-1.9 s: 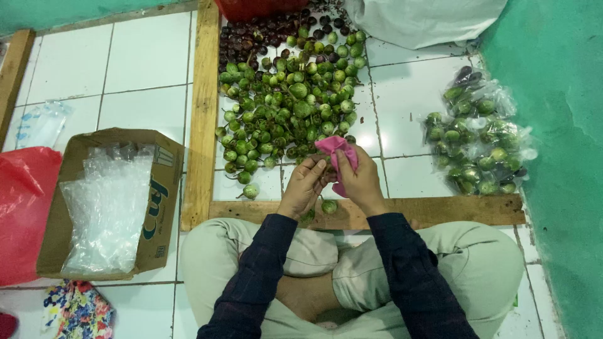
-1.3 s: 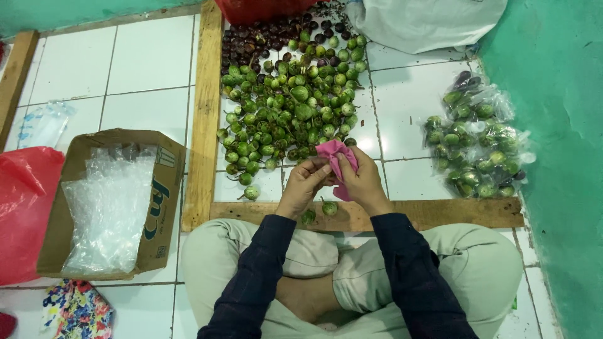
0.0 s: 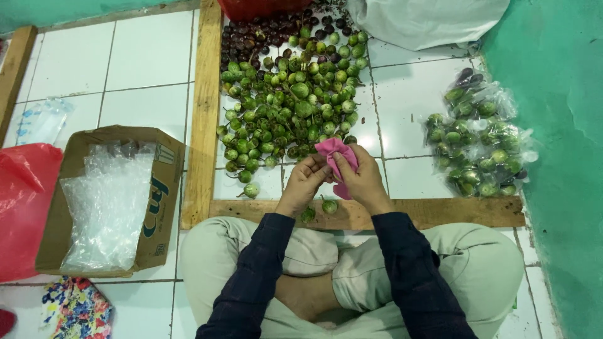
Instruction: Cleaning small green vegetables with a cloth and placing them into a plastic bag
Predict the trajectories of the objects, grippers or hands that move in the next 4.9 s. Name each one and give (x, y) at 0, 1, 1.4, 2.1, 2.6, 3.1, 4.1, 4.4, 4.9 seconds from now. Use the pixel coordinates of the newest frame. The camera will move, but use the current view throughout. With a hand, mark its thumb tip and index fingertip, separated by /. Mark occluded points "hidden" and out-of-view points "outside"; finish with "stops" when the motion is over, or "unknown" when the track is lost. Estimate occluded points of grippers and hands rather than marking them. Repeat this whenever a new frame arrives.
pink cloth: (337, 158) (346, 162) (340, 159) (339, 159) (352, 145) (342, 153) (362, 153) (336, 158) (349, 166)
small round green eggplant: hidden (335, 165) (332, 167) (326, 171) (334, 164) (333, 169) (324, 159) (328, 162) (336, 167)
left hand: (331, 165)/(333, 155) (330, 163)/(335, 151) (328, 164)/(332, 151) (329, 162)/(330, 144) (328, 165)/(333, 152) (326, 170)/(336, 158) (317, 163)/(327, 147) (323, 162)/(325, 152) (333, 172)/(334, 156)
right hand: (333, 155)/(337, 158) (345, 153)/(345, 165) (321, 159)/(329, 153) (324, 163)/(332, 155) (347, 159)/(356, 138) (335, 170)/(347, 144) (349, 158)/(361, 146) (328, 156)/(332, 161) (345, 143)/(342, 158)

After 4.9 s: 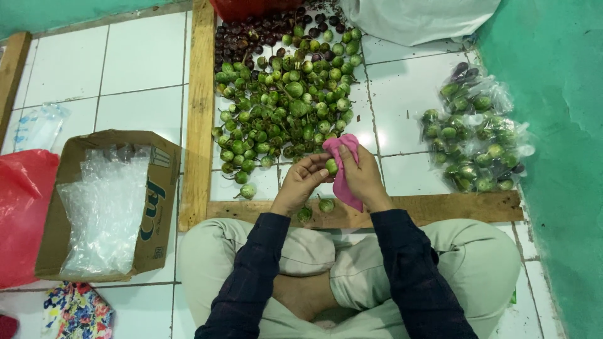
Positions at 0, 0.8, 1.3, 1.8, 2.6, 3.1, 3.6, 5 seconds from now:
pink cloth: (344, 165) (341, 167) (336, 162) (320, 162) (326, 161) (333, 157) (336, 154) (328, 159)
small round green eggplant: (332, 166) (328, 166) (323, 165) (320, 171) (316, 180) (317, 169) (323, 172) (315, 177)
left hand: (329, 170)/(330, 155) (322, 167)/(331, 156) (320, 160)/(333, 160) (312, 159)/(325, 162) (316, 162)/(324, 170) (315, 162)/(327, 157) (323, 165)/(331, 174) (317, 166)/(323, 166)
right hand: (339, 142)/(338, 157) (336, 146)/(331, 152) (325, 152)/(328, 155) (311, 171)/(321, 160) (316, 165)/(328, 158) (322, 159)/(332, 160) (325, 155)/(335, 153) (315, 167)/(325, 160)

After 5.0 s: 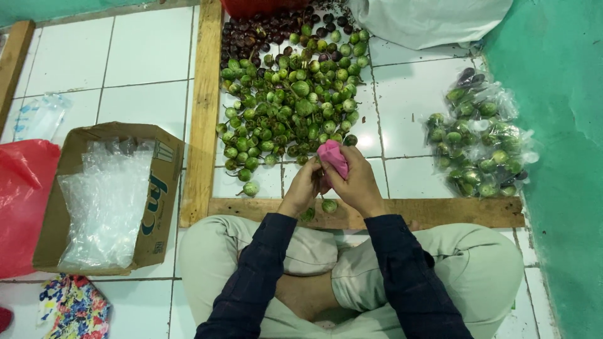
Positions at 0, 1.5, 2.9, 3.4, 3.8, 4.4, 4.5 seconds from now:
pink cloth: (333, 157) (342, 163) (344, 167) (345, 179) (345, 201) (352, 210) (352, 210)
small round green eggplant: (318, 175) (325, 172) (325, 181) (321, 215) (322, 221) (317, 222) (317, 225)
left hand: (320, 164)/(326, 165) (323, 170)/(333, 169) (326, 185)/(330, 168) (320, 224)/(321, 209) (315, 226)/(321, 212) (309, 214)/(309, 202) (309, 224)/(310, 205)
right hand: (320, 165)/(330, 159) (334, 156)/(342, 163) (332, 166)/(343, 173) (334, 186)/(347, 178) (339, 217)/(353, 200) (330, 219)/(319, 205) (328, 222)/(318, 203)

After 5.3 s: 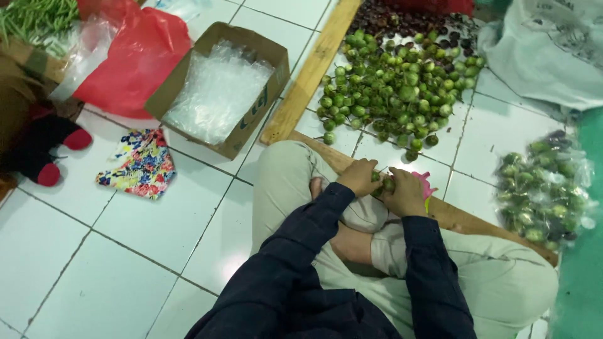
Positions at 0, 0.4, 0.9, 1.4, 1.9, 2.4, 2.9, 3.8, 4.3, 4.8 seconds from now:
small clear plastic bag: hidden hidden hidden (217, 109) (213, 98) (279, 87) (418, 130) (419, 127) (412, 131) (412, 143)
left hand: (381, 182)/(375, 163) (360, 164)/(356, 147) (235, 124)/(226, 115) (225, 124)/(225, 127) (207, 107)/(211, 104) (259, 100)/(261, 102) (396, 141)/(397, 120) (406, 132)/(407, 133) (400, 135)/(400, 133) (404, 145)/(405, 137)
right hand: (388, 191)/(388, 169) (374, 177)/(374, 164) (264, 140)/(257, 132) (231, 134)/(230, 122) (250, 115)/(246, 111) (344, 104)/(334, 104) (435, 136)/(434, 126) (415, 151)/(420, 135) (415, 152)/(411, 144) (413, 152)/(424, 127)

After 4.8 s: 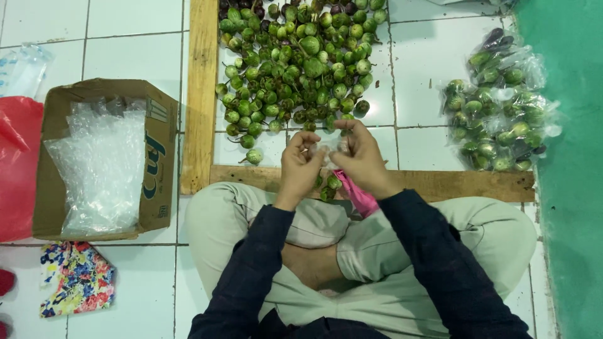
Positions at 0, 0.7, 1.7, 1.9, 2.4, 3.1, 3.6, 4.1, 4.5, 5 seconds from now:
small round green eggplant: (334, 182) (332, 182) (315, 152) (314, 149) (317, 145) hidden hidden hidden hidden hidden
small round green eggplant: (318, 181) (318, 181) (318, 181) (318, 181) (318, 181) (318, 181) (314, 177) (316, 179) (306, 152) (317, 147)
small clear plastic bag: (328, 146) (306, 144) (309, 140) (311, 141) (315, 139) (312, 149) (313, 149) (304, 146) (305, 142) (315, 143)
left hand: (322, 149)/(319, 141) (287, 135)/(286, 134) (300, 139)/(301, 134) (308, 142)/(310, 136) (305, 144)/(310, 132) (301, 140)/(305, 134) (301, 141)/(302, 135) (284, 135)/(287, 132) (297, 138)/(300, 138) (309, 144)/(312, 139)
right hand: (331, 159)/(332, 124) (333, 180)/(333, 175) (326, 148)/(324, 143) (314, 152)/(311, 149) (325, 140)/(322, 138) (321, 157)/(326, 160) (311, 186)/(316, 171) (311, 191)/(313, 175) (307, 158)/(306, 140) (317, 161)/(325, 129)

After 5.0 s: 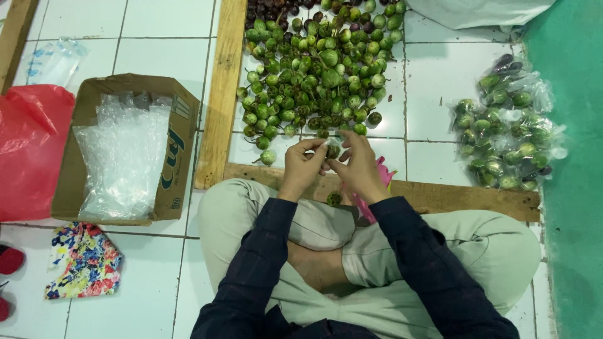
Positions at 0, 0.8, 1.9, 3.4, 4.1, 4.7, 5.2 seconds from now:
small round green eggplant: (334, 199) (334, 199) (336, 150) hidden hidden hidden hidden
small clear plastic bag: (330, 146) (332, 146) (328, 151) (333, 155) (343, 147) (342, 159) (353, 166)
left hand: (325, 146)/(328, 142) (320, 144)/(322, 137) (322, 141)/(324, 139) (334, 155)/(343, 143) (331, 145)/(338, 135) (328, 153)/(338, 139) (345, 147)/(355, 141)
right hand: (330, 163)/(341, 133) (347, 143)/(346, 138) (344, 158)/(344, 153) (336, 154)/(336, 139) (358, 143)/(358, 142) (348, 166)/(343, 154) (360, 166)/(349, 144)

